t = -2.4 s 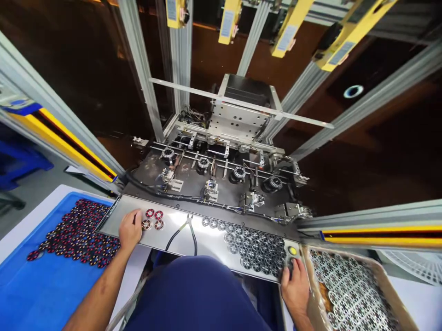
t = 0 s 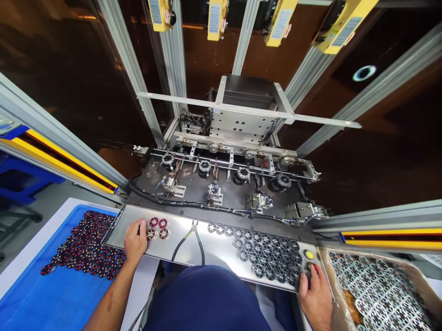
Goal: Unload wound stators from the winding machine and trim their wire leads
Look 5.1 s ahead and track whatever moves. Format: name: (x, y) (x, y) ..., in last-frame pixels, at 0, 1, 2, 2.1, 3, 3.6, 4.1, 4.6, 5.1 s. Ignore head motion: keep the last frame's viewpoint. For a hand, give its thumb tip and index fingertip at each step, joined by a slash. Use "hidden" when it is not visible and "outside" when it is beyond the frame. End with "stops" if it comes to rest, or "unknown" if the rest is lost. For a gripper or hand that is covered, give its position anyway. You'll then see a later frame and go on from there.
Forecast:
left hand: (147, 223)/(145, 220) (146, 223)/(145, 221) (144, 224)/(146, 222) (144, 224)/(146, 222) (144, 224)/(146, 222) (144, 224)/(146, 223) (144, 224)/(146, 223) (140, 224)/(144, 221) (124, 225)/(126, 218)
right hand: (302, 276)/(309, 262) (302, 275)/(308, 263) (303, 275)/(309, 263) (303, 275)/(309, 263) (303, 275)/(309, 263) (303, 275)/(308, 263) (304, 281)/(310, 268) (306, 255)/(307, 241) (170, 168)/(169, 164)

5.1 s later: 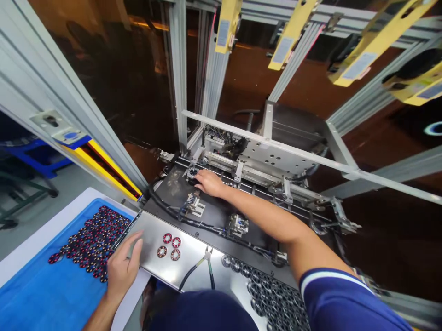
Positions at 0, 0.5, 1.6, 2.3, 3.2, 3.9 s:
left hand: (141, 242)/(144, 233) (184, 188)/(186, 179) (191, 187)/(194, 175) (229, 206)/(229, 195) (225, 207)/(234, 194) (261, 215)/(258, 203)
right hand: (195, 186)/(195, 181) (197, 174)/(199, 172) (245, 194)/(246, 196) (233, 191)/(235, 191) (235, 186)/(237, 187) (275, 213)/(276, 212)

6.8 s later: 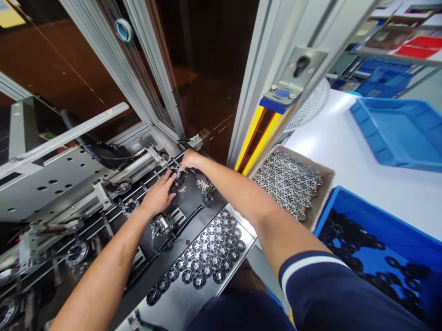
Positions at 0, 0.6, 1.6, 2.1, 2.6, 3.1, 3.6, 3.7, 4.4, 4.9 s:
right hand: (175, 160)/(180, 158) (176, 164)/(181, 162) (255, 245)/(251, 230) (249, 240)/(252, 222) (247, 237)/(254, 221) (251, 244)/(255, 232) (256, 262)/(260, 245) (254, 275)/(258, 255) outside outside

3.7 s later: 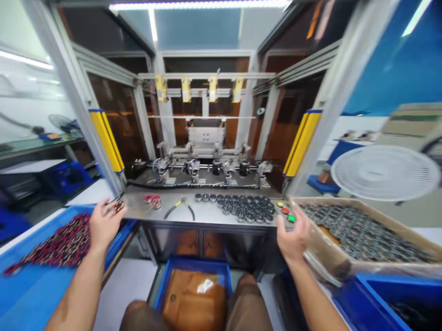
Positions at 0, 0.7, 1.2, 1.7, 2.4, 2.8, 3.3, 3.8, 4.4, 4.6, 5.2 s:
copper-wound stator: (118, 206) (178, 276) (186, 275) (192, 275) (189, 278) (196, 283) (195, 279) (196, 291) (197, 294) (193, 291) (192, 292)
left hand: (128, 204)/(113, 196) (182, 290)/(165, 251) (189, 288)/(173, 250) (192, 289)/(183, 248) (193, 294)/(180, 248) (194, 301)/(183, 255) (201, 298)/(198, 261) (201, 305)/(195, 272) (201, 309)/(196, 275) (201, 302)/(195, 271) (199, 302)/(194, 271)
right hand: (278, 215)/(289, 209) (189, 279)/(198, 286) (193, 306)/(191, 309) (206, 268)/(205, 282) (202, 306)/(210, 312) (201, 285)/(211, 286) (208, 283)/(212, 292) (208, 275)/(210, 285) (209, 273)/(211, 281) (208, 275)/(210, 276) (206, 284)/(207, 289)

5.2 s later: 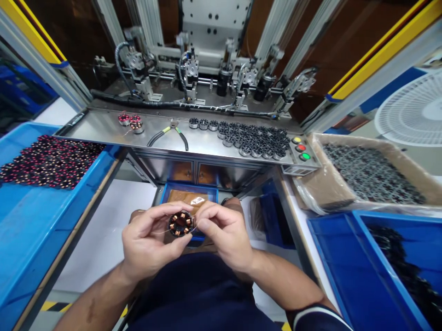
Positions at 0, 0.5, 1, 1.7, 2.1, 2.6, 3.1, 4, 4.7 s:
copper-wound stator: (181, 224) (181, 225) (182, 225) (187, 228) (190, 226) (191, 216) (194, 210) (192, 217) (194, 220)
left hand: (189, 233)/(182, 208) (189, 235)/(187, 211) (189, 234)/(184, 207) (194, 244)/(197, 215) (200, 239)/(187, 209) (196, 240)/(186, 196) (187, 227)/(195, 202) (191, 234)/(189, 213) (193, 234)/(179, 210)
right hand: (198, 223)/(199, 225) (201, 223)/(200, 218) (200, 237)/(196, 237) (198, 247)/(195, 238) (211, 232)/(206, 226) (209, 217)/(205, 219) (211, 215)/(206, 218) (210, 216)/(206, 222) (205, 210)/(206, 224)

